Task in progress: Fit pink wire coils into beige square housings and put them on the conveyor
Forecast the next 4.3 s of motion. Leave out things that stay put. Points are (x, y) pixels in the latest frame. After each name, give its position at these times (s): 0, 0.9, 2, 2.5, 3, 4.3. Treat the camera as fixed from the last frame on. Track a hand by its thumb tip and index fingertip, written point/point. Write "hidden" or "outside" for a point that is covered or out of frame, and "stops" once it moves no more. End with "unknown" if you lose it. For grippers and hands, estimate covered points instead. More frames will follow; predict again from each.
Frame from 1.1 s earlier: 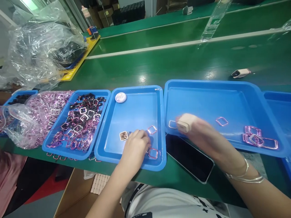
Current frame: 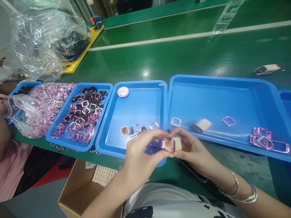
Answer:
beige square housing: (172, 144) (171, 148) (135, 118) stops
beige square housing: (203, 125) (203, 125) hidden (201, 127) (198, 120) (158, 142)
pink square wire coil: (168, 145) (168, 149) (135, 118) stops
pink square wire coil: hidden hidden hidden hidden (72, 132) (159, 142)
left hand: (173, 153)/(169, 139) (174, 157)/(174, 143) (97, 129)/(95, 124) (82, 138)/(82, 136) (80, 133)/(80, 134) (163, 153)/(161, 130)
right hand: (173, 152)/(172, 138) (171, 155)/(172, 143) (183, 114)/(181, 109) (195, 125)/(192, 122) (188, 125)/(194, 110) (163, 145)/(157, 132)

